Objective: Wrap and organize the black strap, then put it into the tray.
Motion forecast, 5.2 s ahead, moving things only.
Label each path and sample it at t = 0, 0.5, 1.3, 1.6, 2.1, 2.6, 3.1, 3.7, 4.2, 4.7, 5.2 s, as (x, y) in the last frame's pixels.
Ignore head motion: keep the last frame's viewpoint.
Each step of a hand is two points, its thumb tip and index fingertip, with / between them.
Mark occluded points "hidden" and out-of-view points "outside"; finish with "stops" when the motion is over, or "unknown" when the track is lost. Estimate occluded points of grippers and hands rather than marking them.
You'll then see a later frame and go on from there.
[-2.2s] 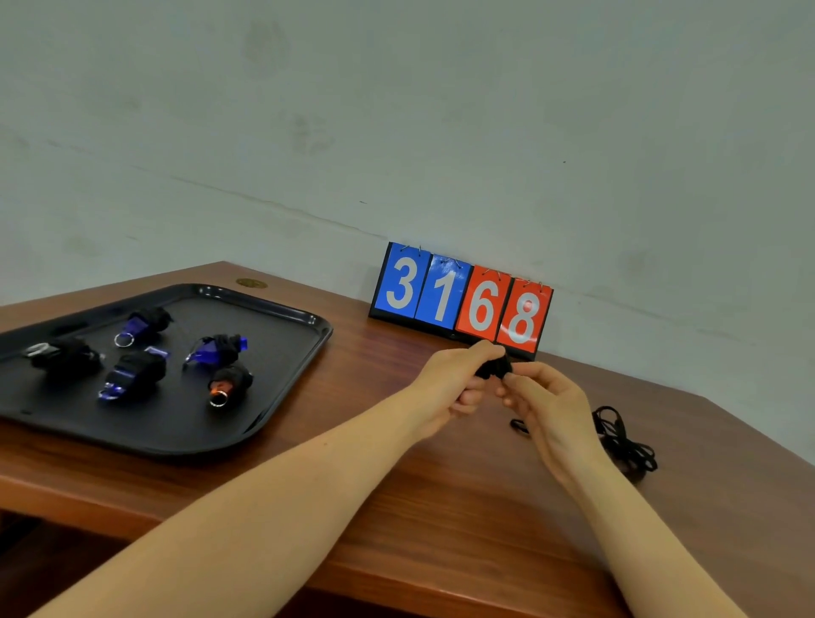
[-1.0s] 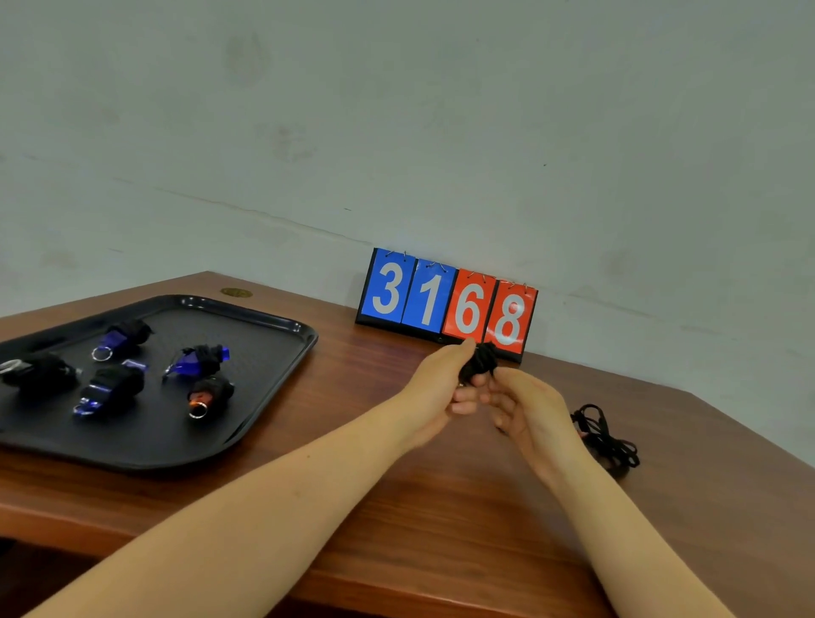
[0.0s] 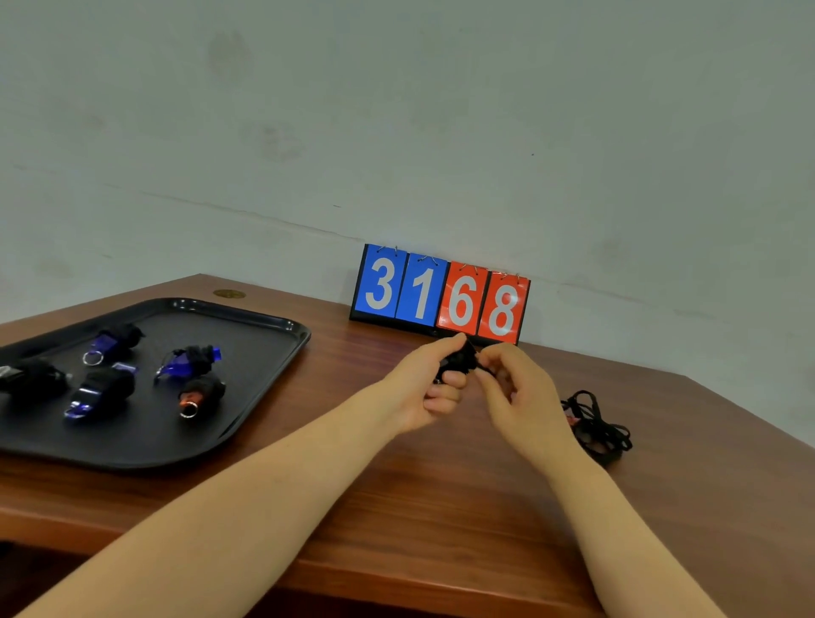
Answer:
black whistle with black strap: (458, 361) (469, 364) (481, 374) (481, 373) (468, 365) (476, 356) (467, 347) (467, 355) (462, 361) (485, 376) (453, 401)
left hand: (466, 339)/(478, 360) (476, 343)/(484, 369) (473, 353)/(479, 362) (483, 352)/(482, 362) (474, 343)/(474, 355) (472, 338)/(480, 351) (464, 327)/(482, 343) (463, 339)/(479, 356) (452, 342)/(476, 371) (455, 352)/(459, 362) (280, 304)/(293, 313)
right hand: (475, 372)/(470, 367) (489, 366)/(483, 359) (489, 362)/(481, 356) (488, 362)/(473, 356) (485, 359)/(470, 356) (491, 354)/(478, 345) (484, 348)/(484, 326) (484, 353)/(474, 345) (469, 361)/(476, 331) (488, 363)/(488, 351) (450, 384)/(448, 379)

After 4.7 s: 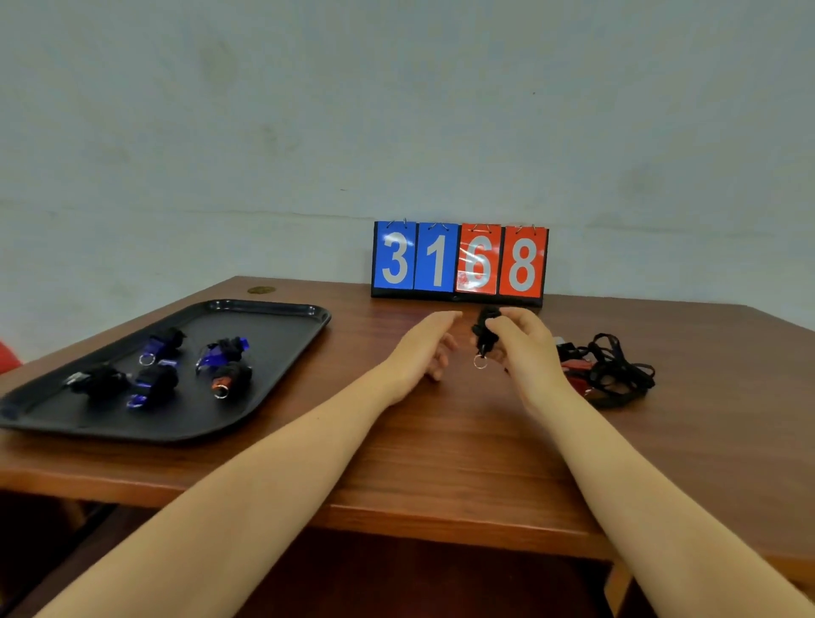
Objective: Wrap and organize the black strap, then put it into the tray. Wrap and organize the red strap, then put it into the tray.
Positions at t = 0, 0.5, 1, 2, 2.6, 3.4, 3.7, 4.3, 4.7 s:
black whistle with black strap: (486, 331) (456, 358) (255, 335) hidden (258, 350) stops
red whistle with black strap: (579, 385) (579, 385) (579, 385) (579, 385) (579, 385) (561, 368) (565, 387) (566, 377) (591, 379)
gray-tipped black whistle with strap: (599, 361) (599, 361) (599, 361) (599, 361) (599, 361) (599, 361) (569, 345) (572, 349) (576, 350)
left hand: (456, 312)/(464, 321) (279, 291)/(295, 297) (227, 336)/(247, 328) (250, 298)/(263, 293) (495, 373)/(503, 367) (545, 351)/(549, 352) (495, 323)/(505, 326) (557, 377)/(554, 362) (514, 332)/(531, 335)
right hand: (488, 318)/(490, 306) (451, 343)/(452, 339) (255, 322)/(266, 315) (342, 336)/(334, 329) (573, 364)/(559, 357) (595, 358)/(581, 352) (608, 355)/(589, 350) (622, 341)/(610, 323) (664, 342)/(657, 325)

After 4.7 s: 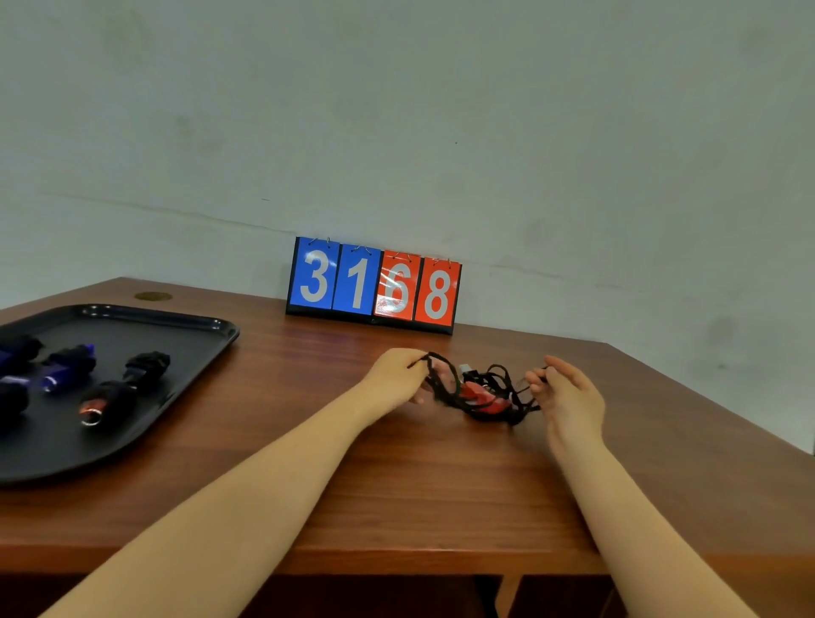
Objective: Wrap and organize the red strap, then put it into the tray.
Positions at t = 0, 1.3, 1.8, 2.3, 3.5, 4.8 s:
red whistle with black strap: (492, 405) (436, 371) (470, 369) (432, 361) (302, 308) (342, 329)
second red whistle with black strap: (476, 392) (450, 383) stops
gray-tipped black whistle with strap: (481, 380) (466, 374) (466, 374) (466, 374) (495, 391) (485, 350)
left hand: (429, 360)/(443, 363) (433, 344)/(455, 364) (440, 345)/(459, 364) (429, 328)/(436, 351) (295, 303)/(304, 288) (340, 306)/(346, 314)
right hand: (549, 374)/(545, 359) (471, 316)/(458, 303) (476, 322)/(467, 305) (479, 326)/(472, 309) (507, 315)/(492, 322) (481, 341)/(480, 338)

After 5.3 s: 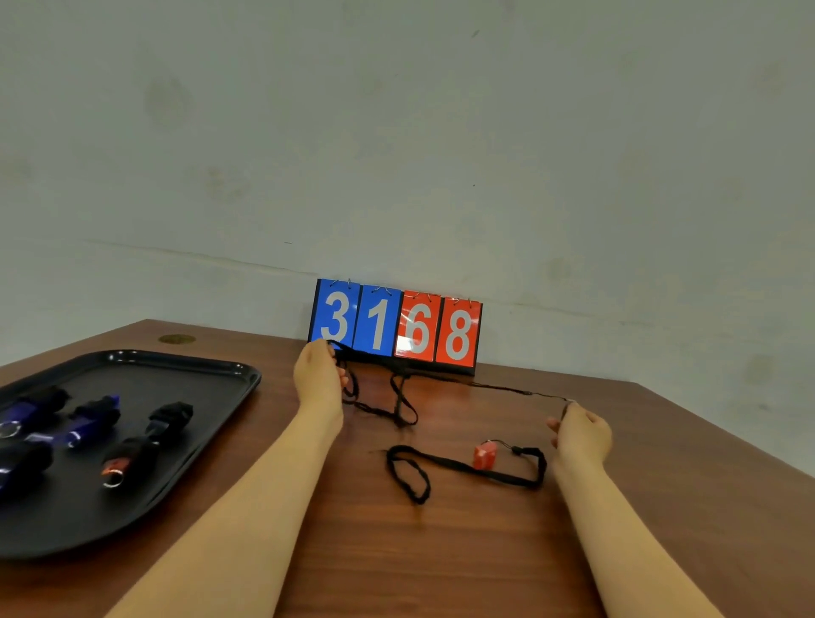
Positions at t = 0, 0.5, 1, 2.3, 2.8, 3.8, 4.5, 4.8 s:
red whistle with black strap: (341, 376) (340, 369) (386, 369) (339, 390) (407, 389) (414, 369) (405, 407) (410, 418)
gray-tipped black whistle with strap: (564, 418) (533, 429) hidden (516, 445) (490, 436) stops
left hand: (327, 354)/(335, 353) (334, 346)/(342, 348) (391, 337)/(398, 355) (335, 356)/(343, 364) (423, 350)/(432, 368) (424, 342)/(441, 353) (414, 390)/(425, 406) (427, 409)/(428, 419)
right hand: (575, 406)/(572, 406) (537, 417)/(534, 413) (458, 410)/(452, 387) (558, 395)/(540, 410) (433, 405)/(429, 399) (396, 413)/(395, 385) (521, 382)/(508, 386) (526, 389)/(518, 384)

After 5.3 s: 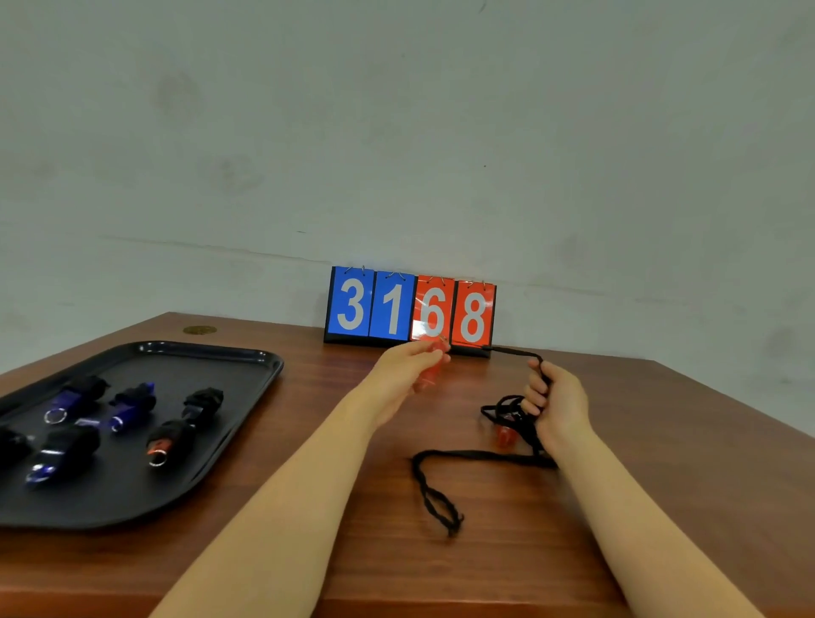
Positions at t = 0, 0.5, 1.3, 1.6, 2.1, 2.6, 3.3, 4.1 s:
red whistle with black strap: (430, 363) (437, 348) (476, 371) (484, 347) (435, 369) (472, 378) (463, 365) (479, 367)
left hand: (439, 352)/(448, 346) (438, 335)/(438, 330) (472, 359)/(479, 354) (469, 342)/(476, 329) (443, 370)/(443, 353) (467, 366)/(477, 355) (455, 352)/(454, 339) (467, 358)/(475, 347)
right hand: (541, 368)/(527, 364) (471, 387)/(460, 393) (545, 352)/(524, 354) (480, 374)/(468, 385) (456, 382)/(447, 397) (511, 357)/(492, 365) (452, 395)/(445, 412) (494, 356)/(481, 370)

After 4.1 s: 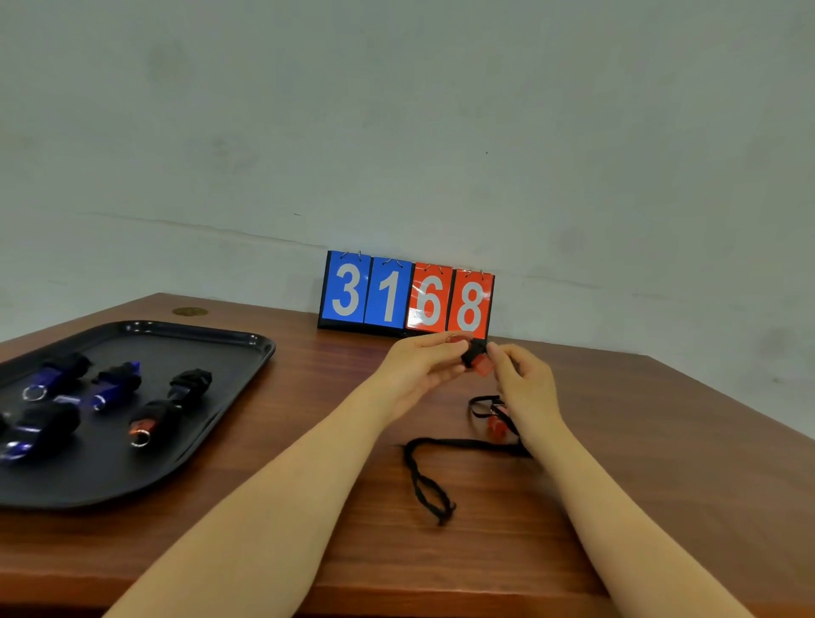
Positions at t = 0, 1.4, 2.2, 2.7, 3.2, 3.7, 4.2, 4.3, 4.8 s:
red whistle with black strap: (476, 356) (477, 376) (446, 348) (438, 359) (479, 352) (487, 364) (461, 354) (460, 355) (457, 361)
left hand: (464, 346)/(473, 335) (465, 360)/(475, 355) (432, 337)/(432, 325) (433, 342)/(433, 332) (460, 341)/(469, 336) (485, 365)/(486, 346) (455, 346)/(459, 338) (455, 345)/(456, 335) (452, 348)/(453, 342)
right hand: (492, 344)/(478, 358) (484, 353)/(477, 367) (449, 382)/(442, 373) (467, 360)/(465, 360) (500, 344)/(485, 355) (496, 362)/(487, 364) (469, 365)/(465, 359) stops

